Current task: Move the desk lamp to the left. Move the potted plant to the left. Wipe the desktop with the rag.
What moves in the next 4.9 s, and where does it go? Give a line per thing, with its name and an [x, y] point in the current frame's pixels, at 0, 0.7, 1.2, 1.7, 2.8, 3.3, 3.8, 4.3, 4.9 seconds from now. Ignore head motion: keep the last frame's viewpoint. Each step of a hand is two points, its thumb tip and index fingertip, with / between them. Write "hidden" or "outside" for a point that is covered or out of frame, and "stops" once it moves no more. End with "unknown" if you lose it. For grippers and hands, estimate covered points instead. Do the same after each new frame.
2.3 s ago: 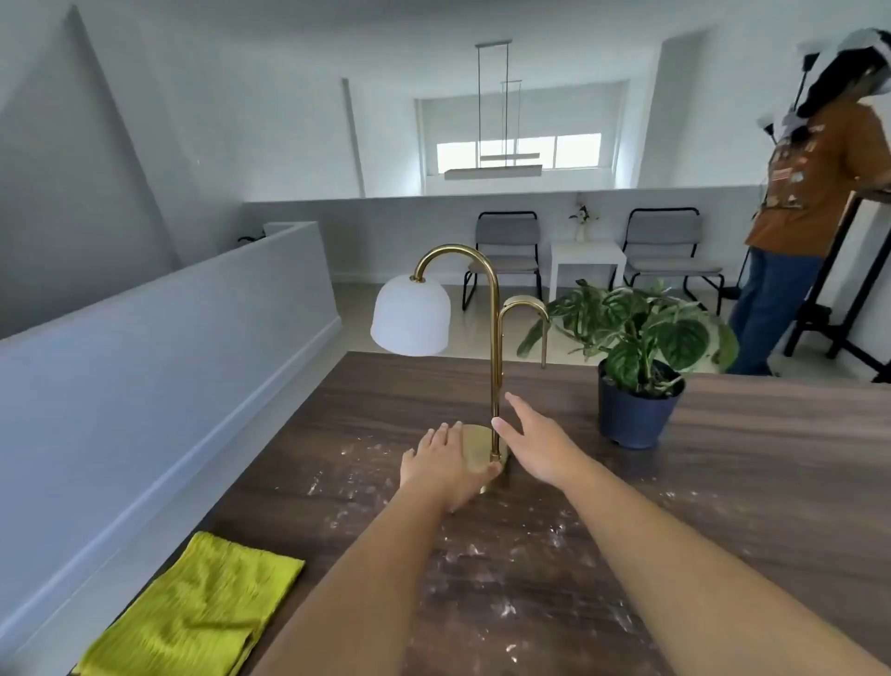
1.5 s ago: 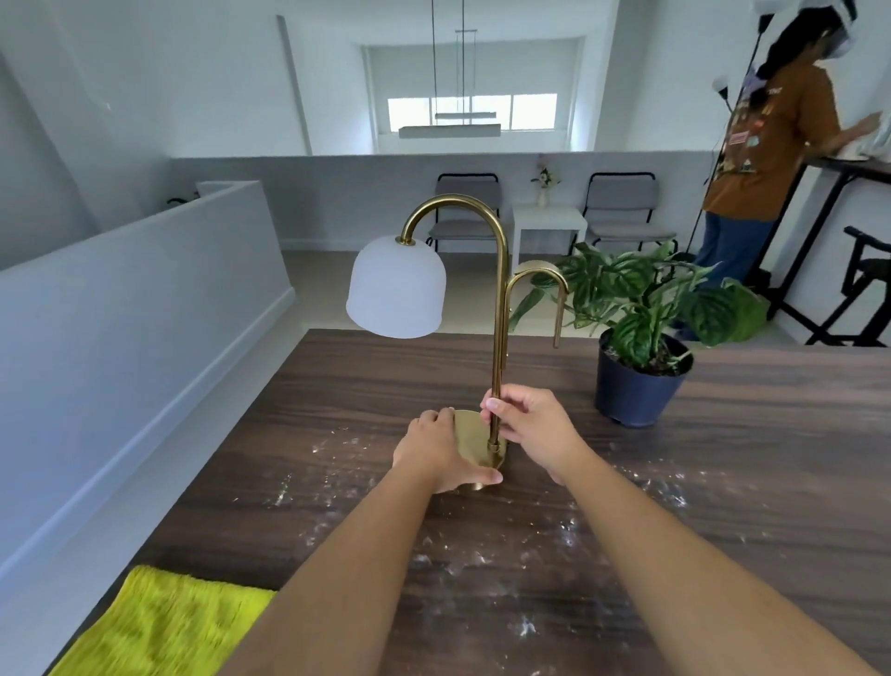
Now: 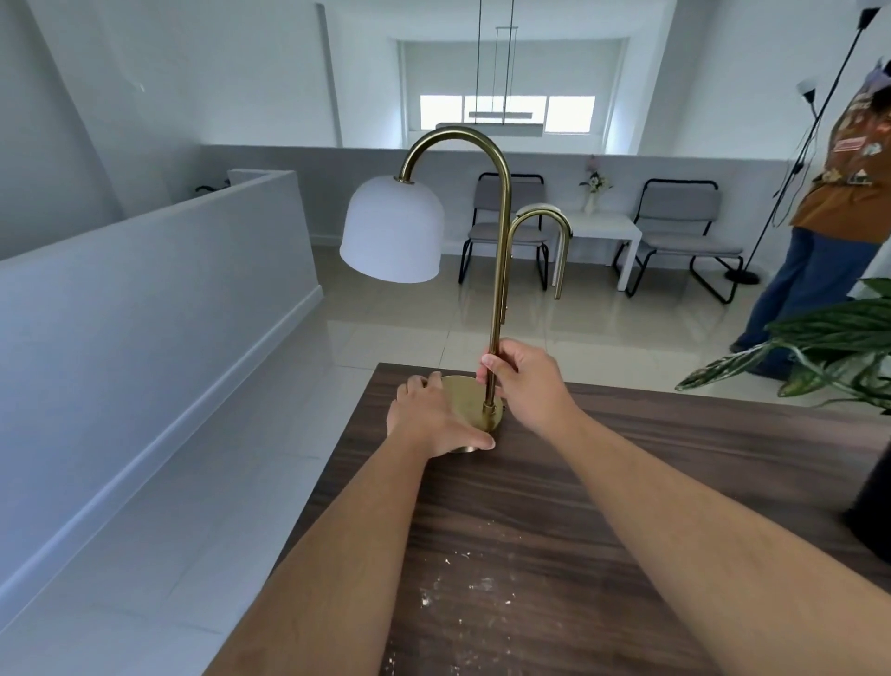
leafy plant in dark blue pot: [870, 411] [870, 411] [870, 411] outside [588, 350] [598, 352] stops
left hand: [491, 442]/[438, 371] [698, 532]/[630, 435] outside/[874, 463] outside [601, 437]/[557, 372] [588, 450]/[550, 383] outside/[275, 673] outside [632, 605]/[591, 609]
right hand: [484, 355]/[478, 372] [756, 497]/[742, 452] outside outside [612, 440]/[633, 382] [632, 446]/[655, 389] outside outside [816, 568]/[814, 577]

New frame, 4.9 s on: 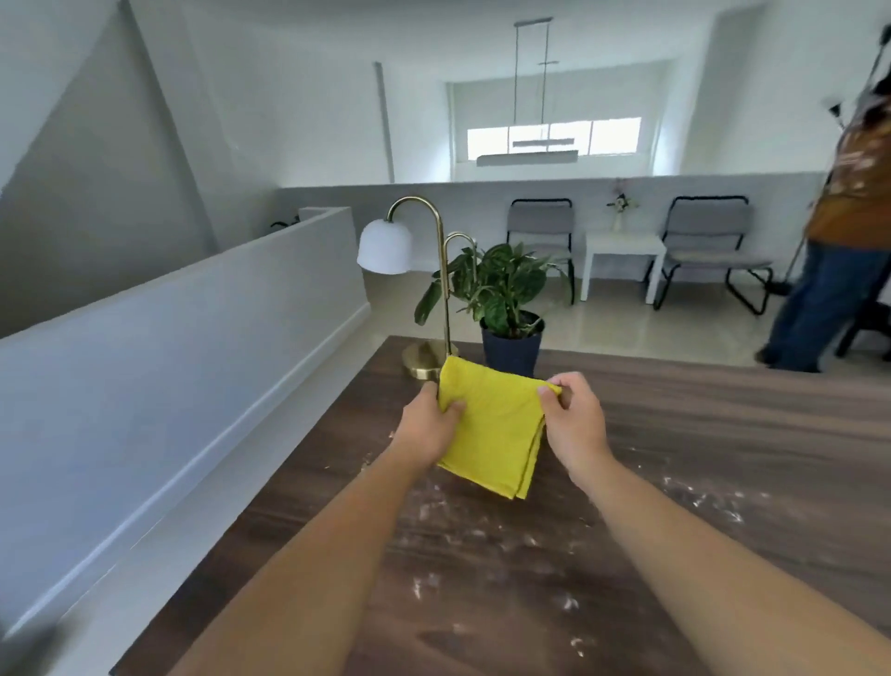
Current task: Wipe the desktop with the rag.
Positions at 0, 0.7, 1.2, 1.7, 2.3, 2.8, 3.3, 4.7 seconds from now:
yellow rag: [491, 425] [592, 469] [700, 474] [600, 459] [574, 469] [827, 530] [706, 524] [591, 637]
left hand: [461, 396]/[449, 404] [539, 422]/[529, 405] [543, 426]/[538, 400] [527, 404]/[522, 388] [524, 402]/[522, 389] [544, 423]/[537, 404] [544, 429]/[534, 410] [566, 467]/[552, 454]
right hand: [544, 385]/[544, 389] [595, 428]/[600, 423] [648, 452]/[674, 429] [564, 463]/[556, 429] [521, 473]/[527, 434] [744, 483]/[804, 479] [665, 525]/[651, 477] [571, 674]/[536, 596]

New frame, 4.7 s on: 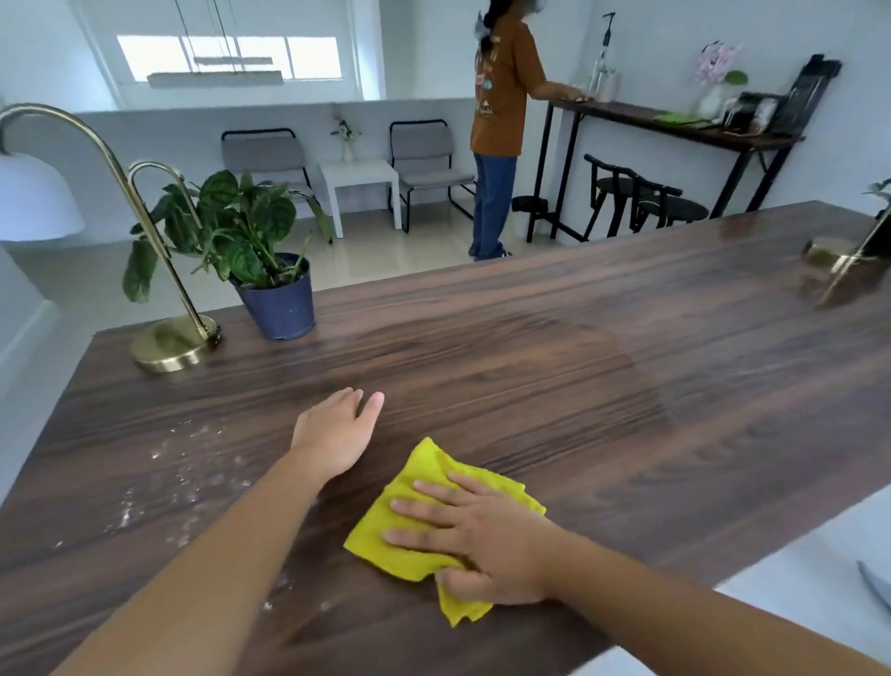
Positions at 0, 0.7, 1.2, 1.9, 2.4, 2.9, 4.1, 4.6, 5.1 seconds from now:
yellow rag: [443, 527] [528, 623] [546, 508] [408, 445] [392, 471] [156, 525] [255, 380] [273, 406] [248, 420]
left hand: [376, 396]/[358, 390] [426, 442]/[401, 421] [327, 467]/[292, 444] [80, 635]/[17, 611] [56, 538]/[15, 517] [20, 532]/outside [7, 533]/outside [17, 533]/outside outside
right hand: [437, 567]/[388, 525] outside/[459, 625] [491, 529]/[500, 465] [338, 471]/[363, 420] [366, 506]/[335, 460] [79, 592]/[76, 524] [230, 398]/[203, 380] [217, 424]/[233, 384] [206, 449]/[190, 411]

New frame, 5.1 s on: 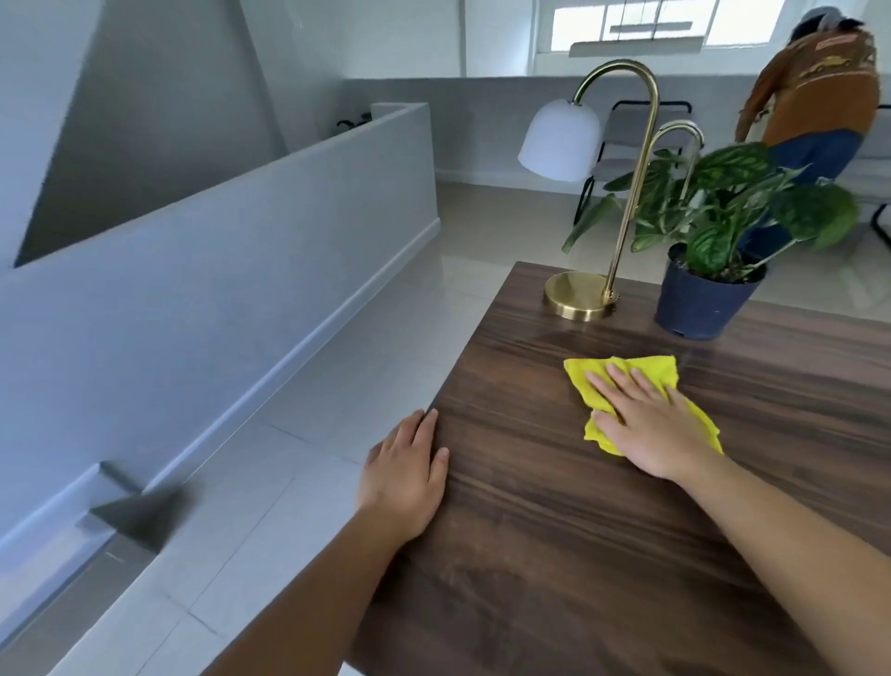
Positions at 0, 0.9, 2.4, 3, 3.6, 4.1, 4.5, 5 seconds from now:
yellow rag: [640, 404] [679, 397] outside outside outside [787, 629] outside [664, 397]
left hand: [443, 440]/[434, 401] [429, 433]/[438, 402] [503, 541]/[468, 485] [508, 544]/[470, 486] [744, 574]/[687, 498] [693, 501]/[664, 462] [607, 412]/[581, 380] [604, 410]/[580, 377]
right hand: [595, 409]/[590, 367] [622, 395]/[631, 363] outside outside outside outside/[776, 592] outside [654, 402]/[634, 367]

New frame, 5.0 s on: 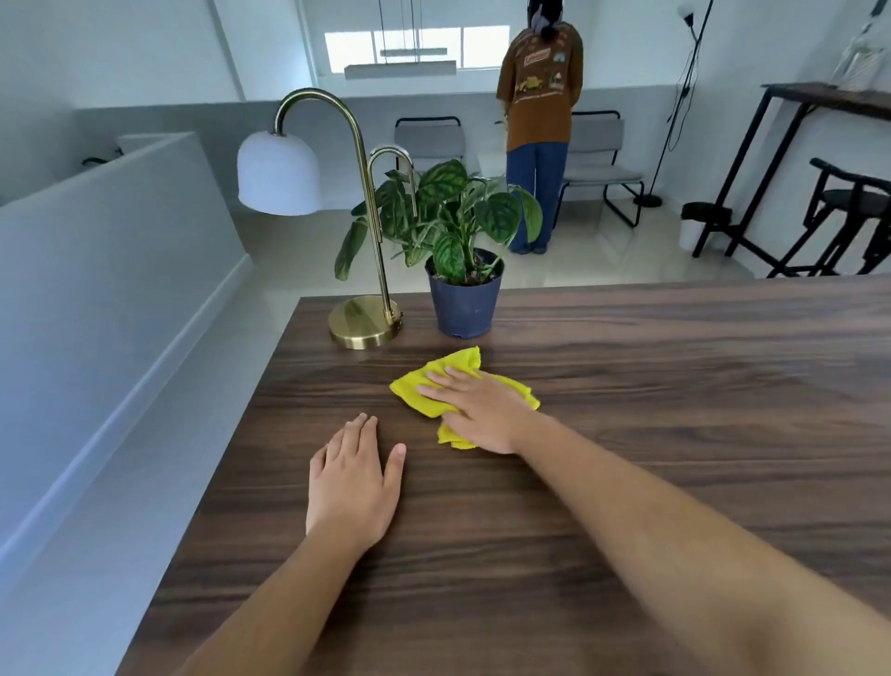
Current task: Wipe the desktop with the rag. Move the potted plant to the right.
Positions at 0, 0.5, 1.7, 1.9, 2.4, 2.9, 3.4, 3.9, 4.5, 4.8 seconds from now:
leafy plant in dark blue pot: [462, 251] [462, 251] [462, 251] [462, 251] [462, 251] [462, 259] [493, 259] [627, 295] [640, 310] [654, 307]
yellow rag: [464, 397] [718, 411] [583, 580] [581, 583] [584, 560] stops
left hand: [395, 441]/[371, 411] [403, 444]/[371, 413] [473, 477]/[442, 439] [472, 456]/[443, 420] [476, 339]/[441, 309] [463, 317]/[429, 275] [496, 318]/[466, 269] [641, 363]/[600, 303] [645, 382]/[601, 320] [577, 388]/[533, 332]
right hand: [444, 412]/[422, 383] [675, 409]/[692, 377] [567, 665]/[565, 547] [614, 641]/[608, 533] [592, 306]/[592, 278] [491, 312]/[500, 268] [519, 315]/[524, 268] [672, 364]/[679, 307] [700, 388]/[712, 351] [617, 425]/[621, 407]

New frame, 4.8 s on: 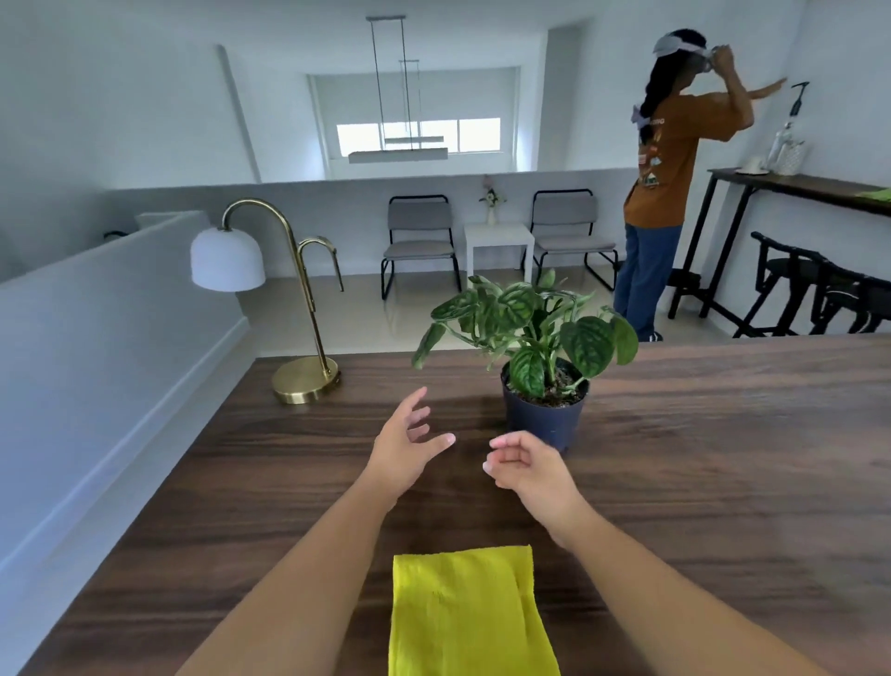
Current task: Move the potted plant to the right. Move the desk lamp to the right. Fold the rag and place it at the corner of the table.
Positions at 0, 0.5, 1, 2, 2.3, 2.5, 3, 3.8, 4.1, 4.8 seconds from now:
brass desk lamp with white shade: [308, 293] [308, 293] [313, 285] [424, 312] [435, 329] stops
yellow rag: [469, 617] [469, 617] [469, 617] [469, 617] [469, 617] [469, 617] [469, 617] [469, 617] [465, 621] outside
left hand: [454, 435]/[425, 387] [310, 390]/[279, 354] [334, 386]/[300, 346] [443, 431]/[388, 382] [456, 443]/[397, 398] [459, 442]/[393, 400] [457, 443]/[392, 399] [438, 552]/[427, 514] [428, 592]/[415, 567] outside
right hand: [484, 468]/[489, 452] [333, 357]/[339, 343] [312, 335]/[307, 331] [422, 370]/[410, 363] [435, 387]/[425, 379] [440, 386]/[428, 379] [440, 388]/[431, 382] [480, 528]/[484, 518] [488, 575]/[494, 550] [116, 664]/[137, 646]

